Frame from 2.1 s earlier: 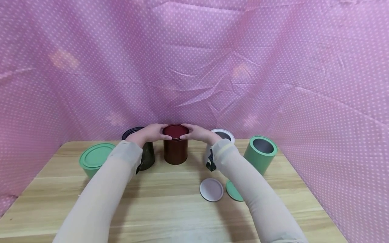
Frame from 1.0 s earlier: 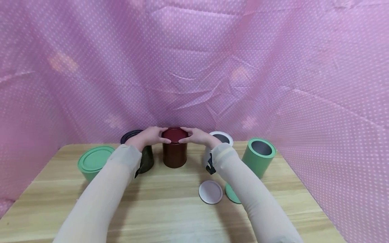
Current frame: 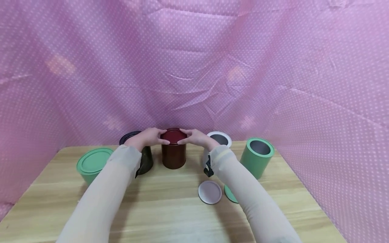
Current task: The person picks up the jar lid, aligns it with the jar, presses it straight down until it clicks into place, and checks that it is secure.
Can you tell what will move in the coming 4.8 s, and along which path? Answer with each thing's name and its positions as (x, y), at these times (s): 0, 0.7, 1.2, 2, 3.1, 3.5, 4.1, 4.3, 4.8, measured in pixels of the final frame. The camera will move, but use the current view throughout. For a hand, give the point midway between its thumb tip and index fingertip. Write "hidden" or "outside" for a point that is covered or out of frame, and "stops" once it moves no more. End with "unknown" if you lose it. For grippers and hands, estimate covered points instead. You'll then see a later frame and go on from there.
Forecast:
left hand: (166, 136) (166, 135) (166, 135) (166, 136) (177, 146) (190, 159) (200, 181) (201, 182) (203, 188)
right hand: (176, 135) (176, 134) (175, 134) (176, 134) (196, 151) (211, 171) (215, 185) (215, 186) (216, 191)

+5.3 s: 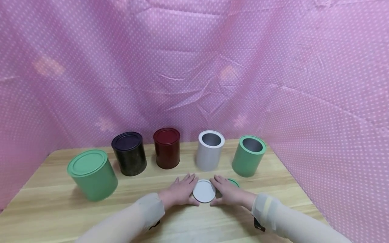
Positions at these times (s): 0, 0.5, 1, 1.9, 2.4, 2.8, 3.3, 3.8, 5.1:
white round lid: (204, 191) (205, 191) (204, 191) (212, 160) (217, 147) (216, 138) (215, 135) (214, 137) (212, 139)
left hand: (197, 190) (197, 190) (197, 192) (203, 159) (206, 145) (207, 137) (205, 135) (205, 136) (204, 139)
right hand: (208, 191) (208, 191) (208, 191) (215, 161) (220, 148) (219, 139) (217, 137) (216, 139) (215, 139)

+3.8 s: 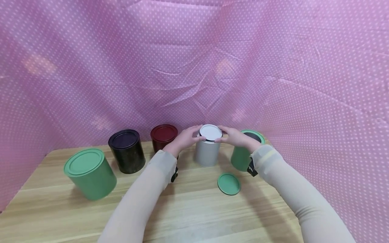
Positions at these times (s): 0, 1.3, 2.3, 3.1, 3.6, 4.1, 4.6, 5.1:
left hand: (201, 131) (201, 134) (201, 135) (200, 134) (201, 135) (201, 136) (200, 133) (210, 152)
right hand: (213, 134) (212, 134) (212, 135) (212, 135) (213, 135) (212, 135) (218, 134) (225, 153)

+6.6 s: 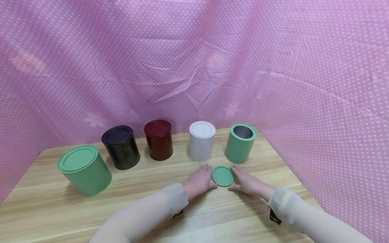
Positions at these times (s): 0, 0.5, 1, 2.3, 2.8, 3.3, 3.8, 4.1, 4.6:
small green round lid: (222, 176) (222, 176) (222, 177) (223, 173) (225, 166) (229, 160) (236, 152) (238, 146) (241, 134)
left hand: (212, 176) (212, 177) (213, 179) (215, 174) (217, 166) (220, 159) (226, 150) (229, 144) (230, 133)
right hand: (227, 177) (225, 176) (225, 177) (226, 172) (229, 166) (234, 160) (239, 154) (243, 148) (245, 136)

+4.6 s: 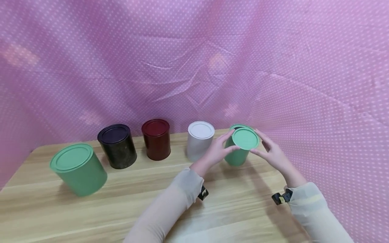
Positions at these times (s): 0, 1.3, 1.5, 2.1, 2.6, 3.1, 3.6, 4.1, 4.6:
small green round lid: (246, 138) (245, 131) (244, 132) (244, 130) (243, 132) stops
left hand: (234, 138) (235, 129) (235, 130) (234, 128) (234, 130) (234, 131) (233, 131) (234, 132) (233, 138)
right hand: (250, 140) (248, 132) (248, 132) (246, 131) stops

